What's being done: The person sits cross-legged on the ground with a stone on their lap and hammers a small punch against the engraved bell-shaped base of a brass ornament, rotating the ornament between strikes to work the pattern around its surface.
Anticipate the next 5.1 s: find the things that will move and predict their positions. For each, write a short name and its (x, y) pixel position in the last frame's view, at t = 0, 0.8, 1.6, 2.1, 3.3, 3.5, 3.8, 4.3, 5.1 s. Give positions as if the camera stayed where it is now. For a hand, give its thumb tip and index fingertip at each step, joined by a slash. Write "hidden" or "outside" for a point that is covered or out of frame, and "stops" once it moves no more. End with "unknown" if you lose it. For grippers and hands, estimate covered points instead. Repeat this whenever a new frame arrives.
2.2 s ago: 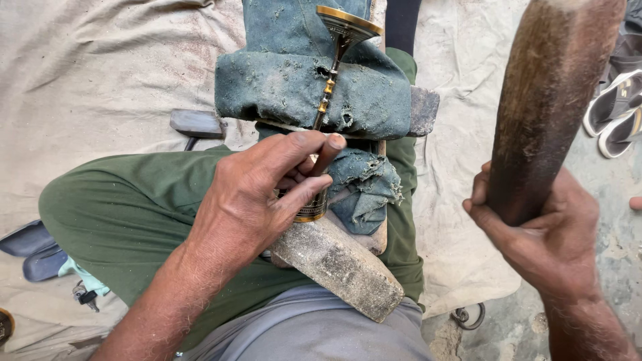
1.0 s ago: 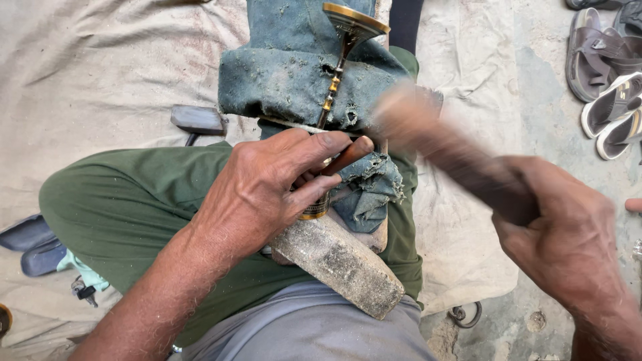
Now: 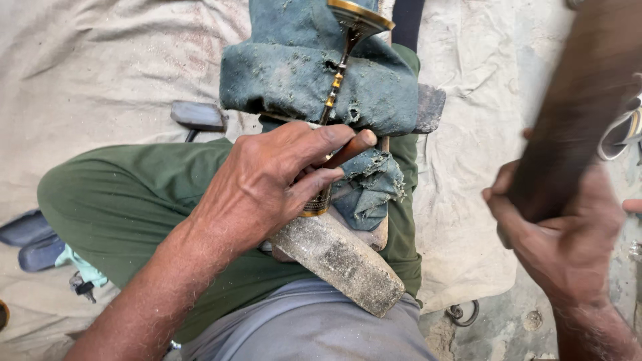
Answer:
wooden mallet stick: (572, 110) (446, 232) (491, 236) (485, 178) (475, 126) (483, 116) (458, 150) (516, 94) (523, 92)
small brown punch: (347, 151) (270, 166) (241, 148) (328, 143) (348, 140) (350, 141) (348, 141) (353, 141) (354, 140)
left hand: (332, 180)/(341, 139) (317, 206)/(283, 145) (238, 168)/(243, 137) (330, 172)/(334, 124) (344, 168)/(346, 119) (345, 168)/(347, 122) (344, 167)/(346, 121) (345, 168)/(351, 126) (346, 171)/(355, 119)
right hand: (489, 184)/(517, 152) (414, 222)/(433, 218) (451, 225)/(469, 223) (448, 209)/(461, 181) (491, 198)/(500, 129) (489, 195)/(498, 124) (485, 194)/(497, 124) (485, 187)/(491, 123) (489, 194)/(496, 130)

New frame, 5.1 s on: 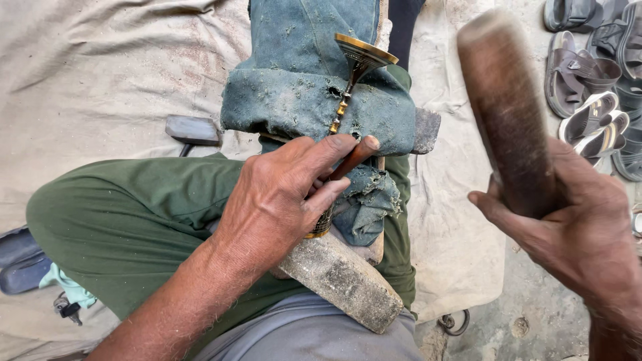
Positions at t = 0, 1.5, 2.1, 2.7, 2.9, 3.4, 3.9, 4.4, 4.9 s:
wooden mallet stick: (509, 115) (450, 148) (514, 93) (467, 145) (468, 158) (495, 122) (589, 132) (546, 219) (535, 144)
small brown punch: (352, 160) (354, 158) (357, 158) (355, 157) (353, 156) (353, 157) (365, 163) (341, 147) (340, 164)
left hand: (344, 189)/(354, 141) (346, 189)/(353, 136) (345, 189)/(355, 138) (344, 192)/(360, 136) (346, 188)/(364, 136) (345, 190)/(368, 138) (354, 191)/(368, 148) (340, 180)/(343, 134) (335, 196)/(345, 147)
right hand: (479, 210)/(484, 150) (475, 198)/(483, 137) (469, 180)/(496, 130) (479, 200)/(491, 135) (480, 203)/(497, 138) (481, 196)/(505, 149) (493, 191)/(537, 146) (447, 228)/(479, 208) (445, 211)/(462, 189)

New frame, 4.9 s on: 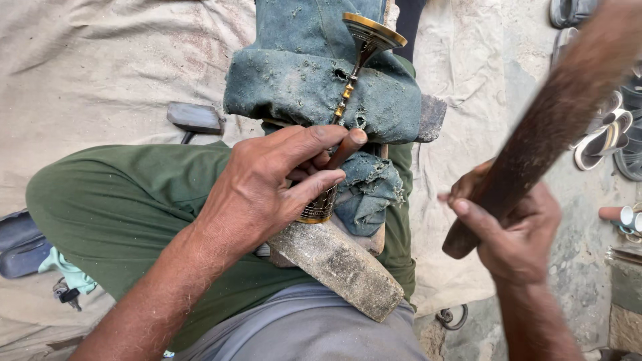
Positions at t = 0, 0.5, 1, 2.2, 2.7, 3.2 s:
wooden mallet stick: (542, 135) (461, 173) (495, 147) (481, 155) (483, 141) (480, 125)
small brown punch: (344, 151) (354, 155) (358, 154) (351, 149) (329, 139) (341, 135)
left hand: (338, 183)/(350, 133) (343, 183)/(359, 133) (345, 187)/(360, 136) (343, 176)/(356, 123) (328, 174)/(330, 120) (340, 175)/(351, 113)
right hand: (448, 203)/(466, 182) (481, 232)/(492, 158) (476, 224)/(489, 150) (475, 218)/(501, 163) (428, 186)/(440, 165) (480, 197)/(492, 124)

